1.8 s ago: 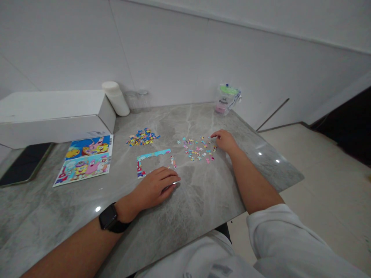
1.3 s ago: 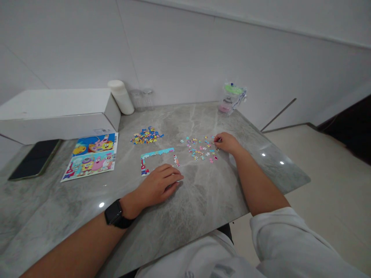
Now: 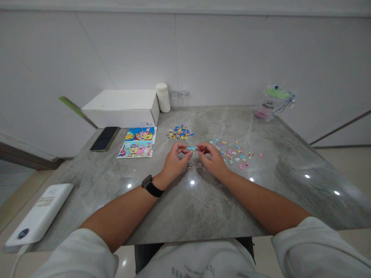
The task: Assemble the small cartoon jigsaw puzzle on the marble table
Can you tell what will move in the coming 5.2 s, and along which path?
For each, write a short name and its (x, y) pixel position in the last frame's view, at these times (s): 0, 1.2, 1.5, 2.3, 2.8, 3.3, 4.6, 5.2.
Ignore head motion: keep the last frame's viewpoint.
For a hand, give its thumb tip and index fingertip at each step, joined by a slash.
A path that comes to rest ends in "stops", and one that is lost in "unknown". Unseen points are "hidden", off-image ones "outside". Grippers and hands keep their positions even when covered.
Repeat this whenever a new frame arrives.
small multicolored jigsaw piece: (196, 150) (191, 164) stops
left hand: (191, 153)/(185, 148) (177, 149)/(179, 148) (177, 164)/(182, 163) (181, 168)/(184, 167) (176, 165)/(183, 162) (174, 163)/(183, 161) (184, 171)/(188, 170) (185, 173)/(190, 170)
right hand: (198, 154)/(196, 148) (194, 163)/(191, 160) (194, 165)/(190, 161) (191, 166)/(189, 164) (194, 161)/(191, 158) (202, 148)/(202, 144) (194, 165)/(188, 158) (193, 166)/(189, 162)

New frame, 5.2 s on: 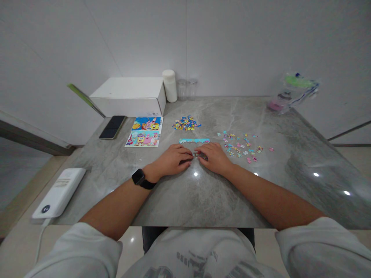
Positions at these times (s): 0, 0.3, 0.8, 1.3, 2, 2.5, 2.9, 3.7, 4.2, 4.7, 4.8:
left hand: (191, 164)/(196, 161) (191, 164)/(196, 162) (179, 147)/(183, 146) (187, 158)/(188, 157) (185, 156)/(189, 154) (185, 156)/(186, 152) (189, 157)/(190, 155) (190, 157)/(191, 155) (189, 158)/(189, 155) (181, 148)/(184, 146) (176, 144)/(180, 142)
right hand: (199, 158)/(195, 153) (199, 158)/(195, 154) (206, 150)/(200, 139) (211, 142)/(208, 134) (208, 145)/(203, 139) (198, 156)/(195, 153) (197, 157)/(194, 155) (197, 157)/(192, 154) stops

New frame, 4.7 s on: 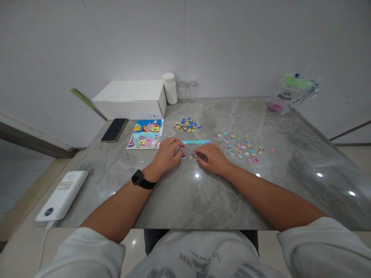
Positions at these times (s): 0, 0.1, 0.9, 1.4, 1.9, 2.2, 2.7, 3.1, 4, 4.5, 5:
small pale patterned jigsaw piece: hidden hidden hidden hidden hidden hidden hidden (258, 151) (253, 156) (246, 148) (225, 138)
right hand: (198, 159)/(193, 154) (199, 158)/(194, 153) (198, 159)/(194, 155) (200, 158)/(195, 155) (226, 131)/(221, 126) (258, 129)/(254, 127) (253, 149)/(248, 149) (263, 148)/(258, 148) (255, 158)/(255, 157) (248, 151)/(247, 149) (224, 139)/(229, 139)

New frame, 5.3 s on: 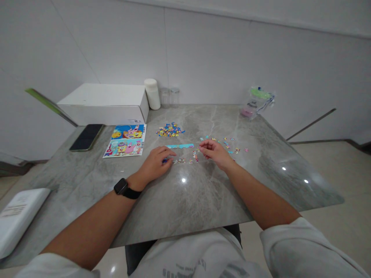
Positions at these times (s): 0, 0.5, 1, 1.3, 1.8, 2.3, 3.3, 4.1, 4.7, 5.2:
small pale patterned jigsaw piece: (199, 147) (194, 157) (193, 159) (192, 160) (193, 160) (195, 159) (197, 149) (199, 150) stops
left hand: (172, 159)/(175, 156) (185, 174)/(190, 165) (189, 178)/(193, 166) (189, 178)/(193, 165) (189, 178)/(193, 166) (189, 178)/(193, 166) (186, 175)/(190, 164) (180, 168)/(184, 160) (180, 167)/(183, 157) (180, 167)/(183, 157)
right hand: (198, 149)/(200, 148) (196, 159)/(194, 159) (194, 160)/(193, 161) (193, 160)/(192, 161) (195, 162)/(192, 161) (198, 161)/(194, 160) (198, 154)/(197, 148) (199, 153)/(198, 151) stops

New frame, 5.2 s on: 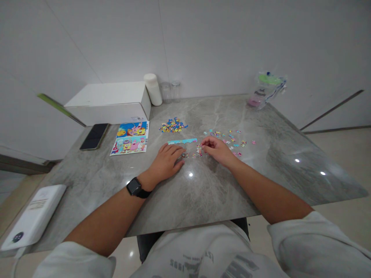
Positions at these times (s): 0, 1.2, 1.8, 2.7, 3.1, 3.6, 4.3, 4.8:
small pale patterned jigsaw piece: (202, 146) (190, 155) (193, 155) stops
left hand: (183, 162)/(187, 152) (185, 164)/(189, 160) (187, 164)/(191, 157) (187, 163)/(192, 159) (188, 164)/(193, 159) (185, 159)/(189, 153) (179, 155)/(183, 151) (177, 153)/(181, 148)
right hand: (201, 148)/(202, 146) (191, 156)/(189, 156) (196, 156)/(194, 153) (195, 156)/(194, 155) (195, 156)/(195, 155) (198, 152)/(196, 151) (246, 141)/(248, 143) (243, 146)/(243, 146)

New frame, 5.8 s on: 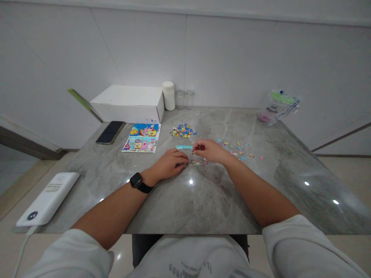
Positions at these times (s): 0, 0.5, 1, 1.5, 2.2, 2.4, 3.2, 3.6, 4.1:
small white and yellow jigsaw piece: (192, 152) (191, 162) stops
left hand: (186, 166)/(191, 165) (186, 169)/(190, 168) (186, 168)/(190, 167) (187, 169)/(192, 166) (188, 171)/(192, 166) (188, 171)/(192, 166) (184, 164)/(184, 162) stops
right hand: (194, 153)/(193, 154) (193, 161)/(191, 161) (192, 160)/(191, 161) (196, 164)/(194, 161) (196, 164)/(196, 163) (196, 164)/(196, 163) (197, 163)/(196, 163) (199, 159)/(198, 158) (214, 154)/(213, 156)

